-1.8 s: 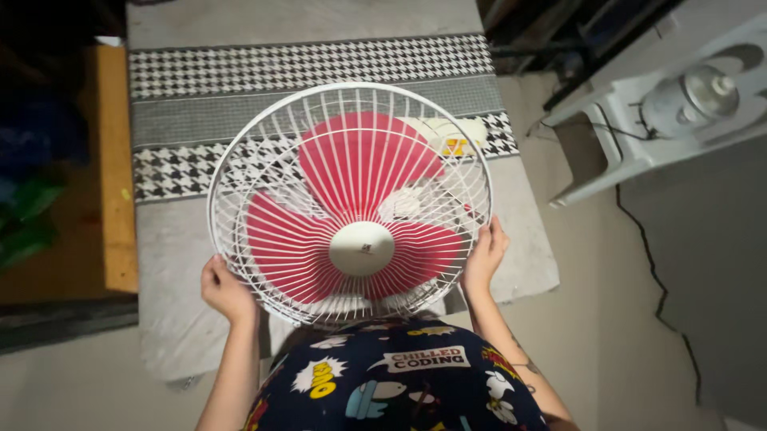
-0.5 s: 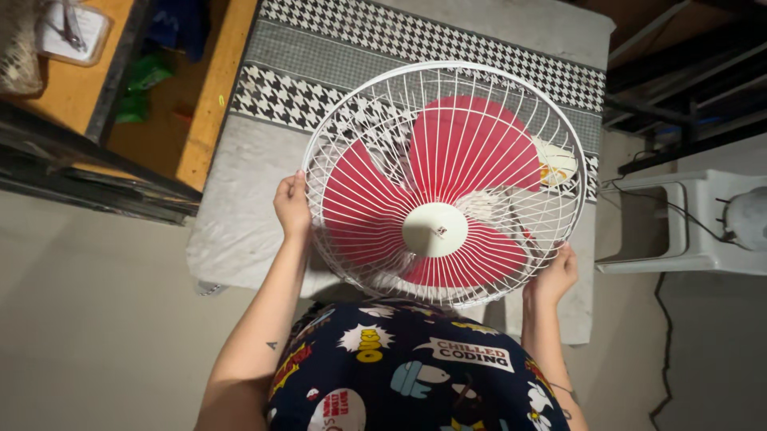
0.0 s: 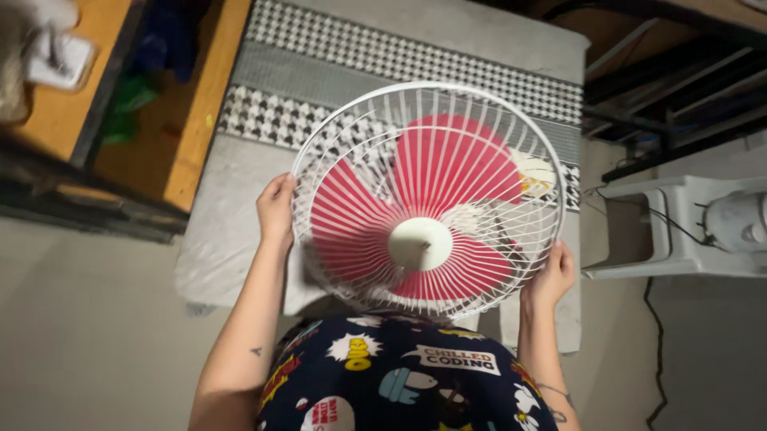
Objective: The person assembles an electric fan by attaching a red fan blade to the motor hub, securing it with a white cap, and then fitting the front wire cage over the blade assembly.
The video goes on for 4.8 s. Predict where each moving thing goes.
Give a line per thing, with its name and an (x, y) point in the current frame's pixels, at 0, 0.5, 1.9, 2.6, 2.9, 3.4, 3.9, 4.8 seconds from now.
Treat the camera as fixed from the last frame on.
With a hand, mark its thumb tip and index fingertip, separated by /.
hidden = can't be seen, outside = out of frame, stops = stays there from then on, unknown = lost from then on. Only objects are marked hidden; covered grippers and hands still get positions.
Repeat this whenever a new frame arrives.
left hand: (290, 180)/(293, 177) (288, 175)/(290, 174) (291, 155)/(292, 152) (295, 159)/(299, 154) (295, 162)/(299, 156) (290, 193)/(295, 187) (292, 232)/(302, 233) (287, 236)/(288, 236)
right hand: (558, 244)/(552, 238) (540, 138)/(543, 129) (529, 116)/(532, 111) (530, 125)/(526, 123) (530, 126)/(527, 125) (531, 123)/(531, 124) (532, 119)/(534, 122) (559, 235)/(557, 234)

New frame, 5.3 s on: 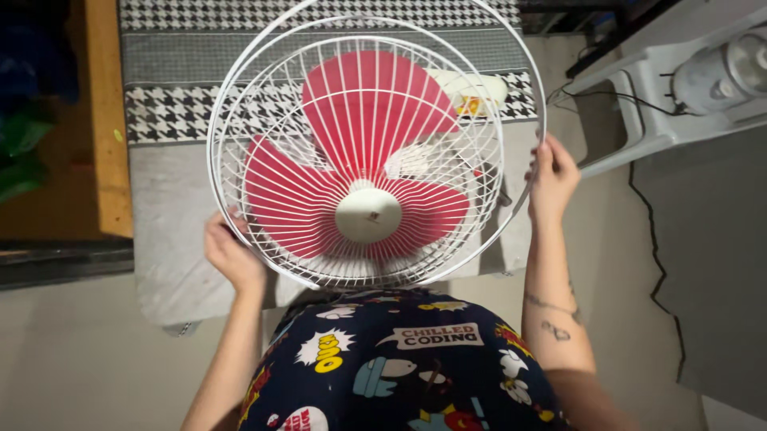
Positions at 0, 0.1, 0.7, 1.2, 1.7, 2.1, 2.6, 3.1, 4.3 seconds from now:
white plastic fan rim ring: (376, 134) (375, 134) (367, 94) (386, 146) (376, 134) (371, 147) (364, 176) (365, 172) (368, 157)
left hand: (210, 224)/(232, 212) (197, 202)/(219, 190) (233, 226)/(253, 227) (221, 177)/(234, 172) (236, 233)/(252, 238) (202, 171)/(217, 180) (214, 205)/(217, 209) (217, 198)/(218, 200) (210, 184)/(217, 187)
right hand: (542, 145)/(541, 135) (544, 124)/(542, 115) (502, 209)/(519, 184) (555, 152)/(554, 128) (530, 193)/(542, 171) (539, 175)/(533, 161) (505, 172)/(510, 153) (505, 171)/(505, 164) (512, 145)/(512, 135)

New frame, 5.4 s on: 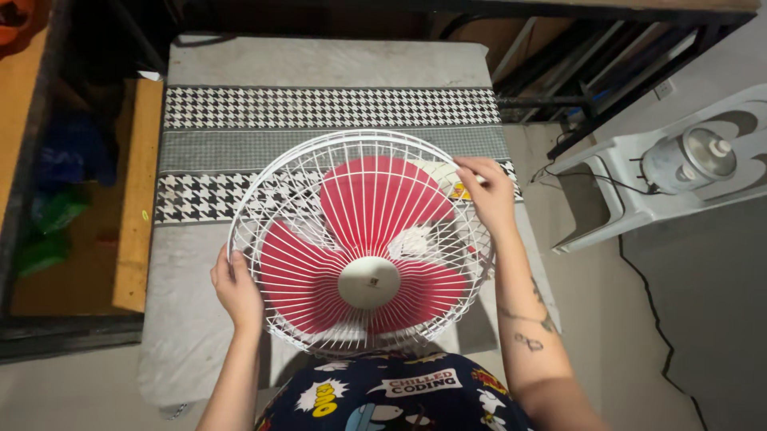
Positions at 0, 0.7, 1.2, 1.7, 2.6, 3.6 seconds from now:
white plastic fan rim ring: (362, 243) (357, 245) (350, 249) (360, 245) (364, 229) (378, 230)
left hand: (236, 254)/(228, 245) (228, 245)/(229, 241) (226, 246)/(225, 245) (219, 248)/(222, 246) (233, 267)/(228, 271) (220, 313)/(247, 302)
right hand: (460, 171)/(458, 160) (428, 145)/(429, 138) (396, 155)/(410, 135) (313, 209)/(338, 178) (501, 293)/(488, 279) (493, 297)/(485, 288)

